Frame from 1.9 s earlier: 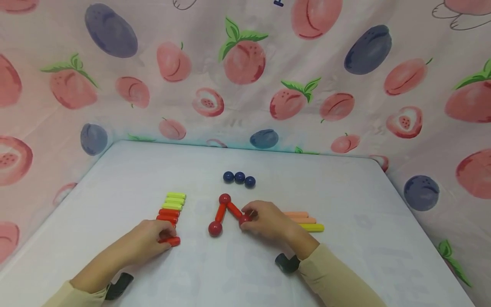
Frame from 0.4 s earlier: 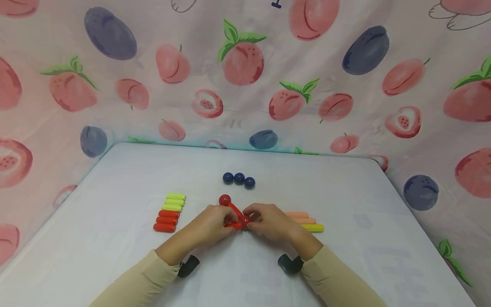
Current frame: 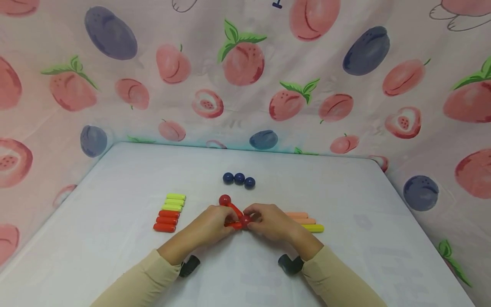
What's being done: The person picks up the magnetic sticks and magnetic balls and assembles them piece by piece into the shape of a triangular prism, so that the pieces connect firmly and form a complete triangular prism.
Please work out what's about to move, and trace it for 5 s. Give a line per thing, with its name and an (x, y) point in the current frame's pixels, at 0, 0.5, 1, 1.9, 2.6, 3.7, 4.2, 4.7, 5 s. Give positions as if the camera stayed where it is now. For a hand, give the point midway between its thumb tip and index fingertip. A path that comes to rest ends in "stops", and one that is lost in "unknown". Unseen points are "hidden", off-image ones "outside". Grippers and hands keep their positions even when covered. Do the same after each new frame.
red magnetic stick: (164, 228) (164, 228) (164, 228) (164, 228) (164, 228) (164, 228) (167, 239) (173, 241) (185, 227)
left hand: (238, 227) (236, 226) (221, 223) (219, 224) (198, 218) (170, 232) (175, 239) (183, 242) (193, 225)
right hand: (246, 220) (246, 221) (246, 222) (246, 228) stops

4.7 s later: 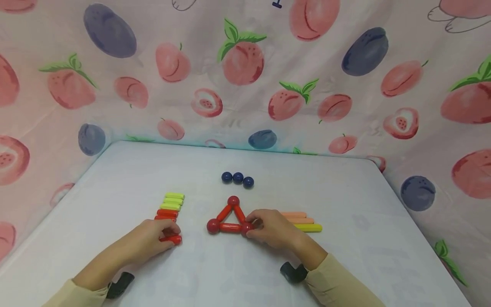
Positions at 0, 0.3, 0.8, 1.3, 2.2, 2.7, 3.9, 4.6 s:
red magnetic stick: (172, 240) (184, 226) (206, 208) (220, 199) (229, 198) stops
left hand: (181, 241) (192, 224) (209, 205) (221, 196) (231, 196) (232, 186) (227, 182) (230, 177)

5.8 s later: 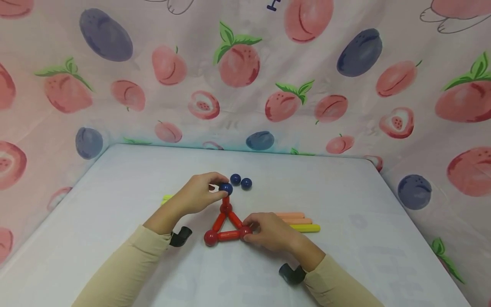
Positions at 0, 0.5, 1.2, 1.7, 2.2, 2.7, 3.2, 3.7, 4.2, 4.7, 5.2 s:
red magnetic stick: (163, 223) (163, 223) (163, 223) (163, 223) (163, 223) (162, 224) (162, 226) (176, 226) (201, 218) stops
left hand: (229, 188) (230, 187) (207, 187) (178, 209) (170, 226) (169, 227) (168, 228) (184, 228) (207, 220) (213, 220) (211, 218)

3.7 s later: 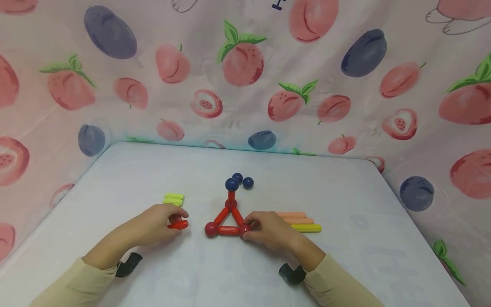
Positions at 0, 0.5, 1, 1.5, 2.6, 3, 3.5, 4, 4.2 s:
red magnetic stick: (228, 230) (229, 231) (227, 230) (226, 230) (217, 229) stops
red magnetic stick: (179, 224) (205, 217) (209, 219) (208, 217) (202, 211) stops
left hand: (186, 226) (209, 219) (215, 219) (213, 217) (207, 211) stops

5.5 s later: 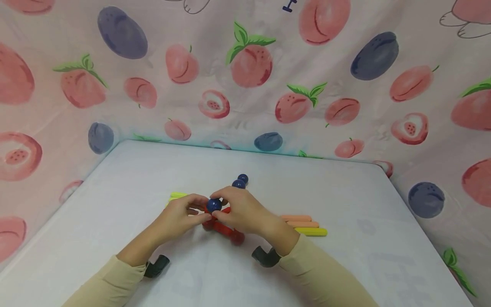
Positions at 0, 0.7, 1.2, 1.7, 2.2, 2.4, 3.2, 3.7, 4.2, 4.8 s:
red magnetic ball-and-stick frame: (225, 228) (225, 228) (225, 228) (227, 223) (226, 222) (223, 222) (219, 220) stops
red magnetic stick: (222, 229) (222, 229) (222, 229) (222, 228) (219, 228) (215, 226) (209, 220) stops
red magnetic stick: (237, 198) (237, 198) (237, 198) (237, 198) (239, 200) (240, 204) (236, 211) stops
red magnetic stick: hidden hidden (209, 213) (208, 213) (207, 211) (206, 206) (209, 196) stops
blue magnetic ball: (239, 184) (239, 184) (237, 187) (237, 186) (240, 188) (241, 192) (236, 201) stops
blue magnetic ball: (214, 206) (209, 204) (208, 204) (206, 203) (204, 200) (204, 195) (208, 185) stops
left hand: (212, 209) (212, 207) (211, 207) (209, 206) (210, 200) (208, 195) (212, 185) stops
right hand: (213, 206) (217, 201) (231, 194) (236, 187) (238, 188) (241, 192) (235, 201) (237, 196) (238, 195) (235, 199)

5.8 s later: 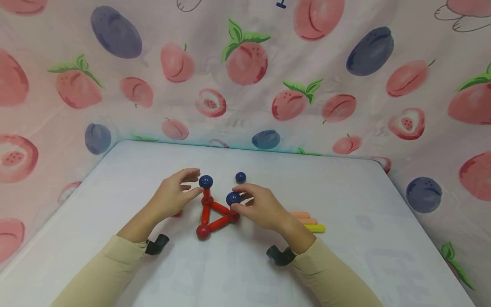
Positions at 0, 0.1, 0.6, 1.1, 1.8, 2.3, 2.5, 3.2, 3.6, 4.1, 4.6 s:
red magnetic stick: (177, 214) (177, 214) (177, 214) (172, 212) (173, 219) (191, 220) (197, 221) (201, 223) stops
blue magnetic ball: (241, 177) (241, 177) (241, 177) (241, 177) (241, 177) (241, 177) (241, 177) (245, 185) (250, 187) (248, 175) (229, 180)
left hand: (203, 180) (198, 183) (178, 204) (177, 213) (182, 222) (197, 220) (201, 221) (204, 223) stops
right hand: (233, 198) (233, 198) (234, 198) (236, 199) (249, 183) (246, 175) (245, 176) (245, 181) (249, 185) (248, 173) (230, 181)

